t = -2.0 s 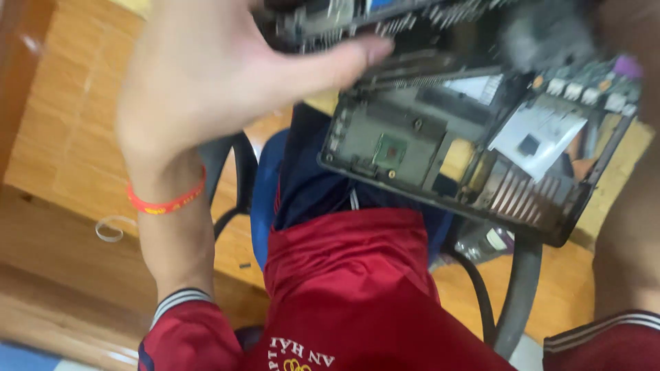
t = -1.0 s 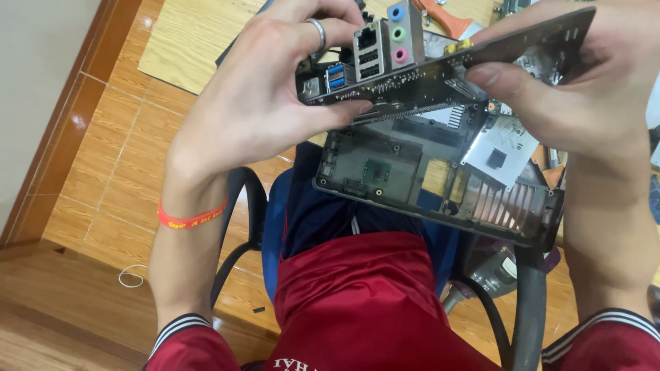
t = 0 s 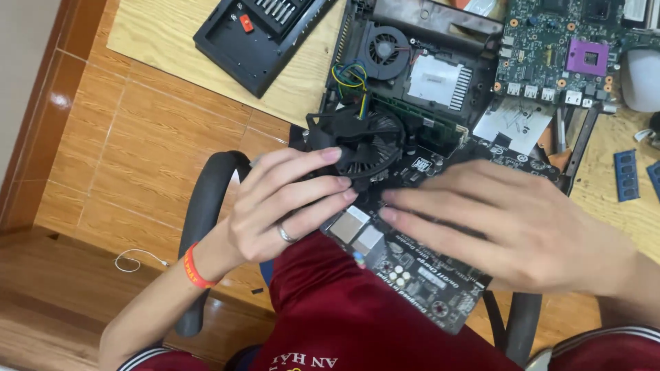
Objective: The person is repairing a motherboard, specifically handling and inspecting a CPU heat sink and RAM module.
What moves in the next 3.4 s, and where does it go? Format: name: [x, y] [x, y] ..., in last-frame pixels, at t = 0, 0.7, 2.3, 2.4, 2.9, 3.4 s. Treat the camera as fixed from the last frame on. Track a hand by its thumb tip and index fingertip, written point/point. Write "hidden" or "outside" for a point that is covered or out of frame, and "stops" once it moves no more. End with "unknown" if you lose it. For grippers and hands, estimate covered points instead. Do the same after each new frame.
black desktop motherboard with CPU cooler: [412, 201] [422, 196] [396, 164] [409, 184] [406, 206] [397, 216]
left hand: [334, 208]/[347, 190] [340, 188]/[342, 165] [313, 166]/[311, 124] [317, 173]/[318, 141] [323, 200]/[321, 158] [325, 207]/[338, 162]
right hand: [445, 256]/[403, 212] [395, 190]/[352, 158] [458, 184]/[370, 125] [460, 174]/[377, 137] [437, 178]/[359, 171] [401, 188]/[355, 175]

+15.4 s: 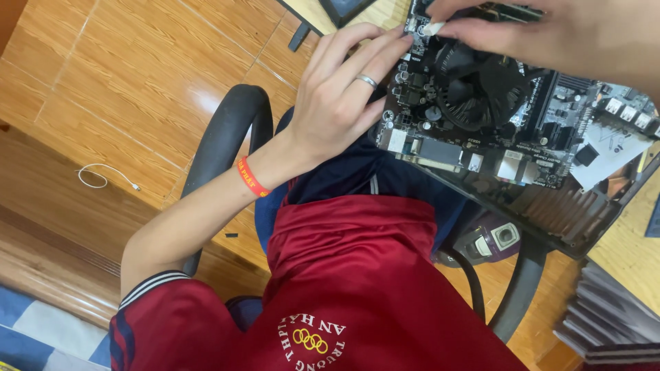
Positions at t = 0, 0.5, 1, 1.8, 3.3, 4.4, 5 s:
black desktop motherboard with CPU cooler: [490, 98] [491, 96] [489, 100] [480, 109] [469, 110] [464, 87] [468, 89]
left hand: [379, 95]/[404, 36] [379, 96]/[404, 41] [381, 96]/[408, 42] [391, 84]/[414, 43] [402, 91]/[377, 26] [399, 92]/[398, 29] [377, 120]/[396, 47]

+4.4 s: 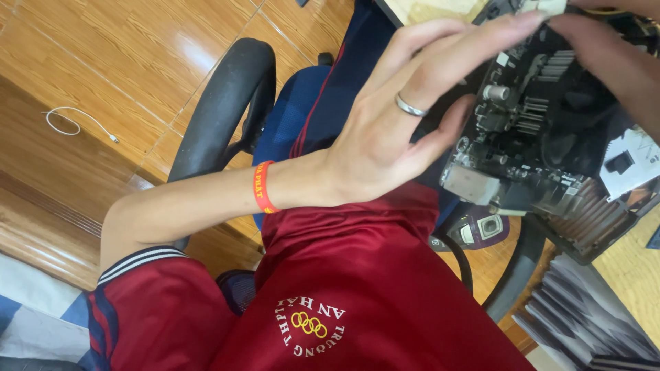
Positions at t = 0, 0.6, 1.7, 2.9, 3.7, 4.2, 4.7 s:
black desktop motherboard with CPU cooler: [541, 118] [542, 119] [545, 117] [550, 125] [603, 129] [577, 124] [581, 126]
left hand: [449, 104]/[487, 44] [418, 131]/[471, 61] [431, 97]/[423, 6] [435, 75]/[426, 79] [514, 67]/[570, 29] [485, 163]/[595, 59] [480, 150]/[578, 39]

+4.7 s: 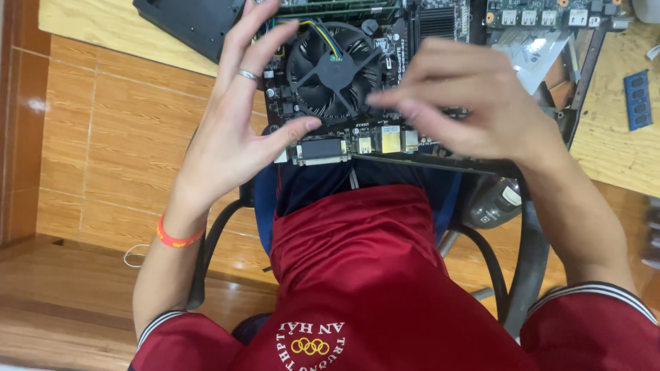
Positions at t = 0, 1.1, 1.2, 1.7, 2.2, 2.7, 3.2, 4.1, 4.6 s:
black desktop motherboard with CPU cooler: [363, 74] [364, 82] [364, 82] [370, 78] [363, 73] [351, 66] [176, 18] [225, 79] [243, 88]
small green CPU chip: hidden hidden hidden hidden hidden hidden [359, 118] [384, 103] [399, 94]
left hand: [317, 126]/[293, 36] [281, 95]/[251, 20] [266, 81]/[229, 12] [284, 76]/[261, 32] [296, 89]/[259, 34] [286, 92]/[239, 24] [42, 40]/outside [158, 135]/[110, 88] [185, 134]/[139, 89]
right hand: [404, 103]/[381, 91] [566, 42]/[502, 45] [543, 58]/[499, 61] [460, 110]/[463, 77] [460, 100]/[460, 69] [465, 100]/[470, 59] [466, 101]/[463, 80] [379, 136]/[373, 102] [399, 101]/[398, 65]

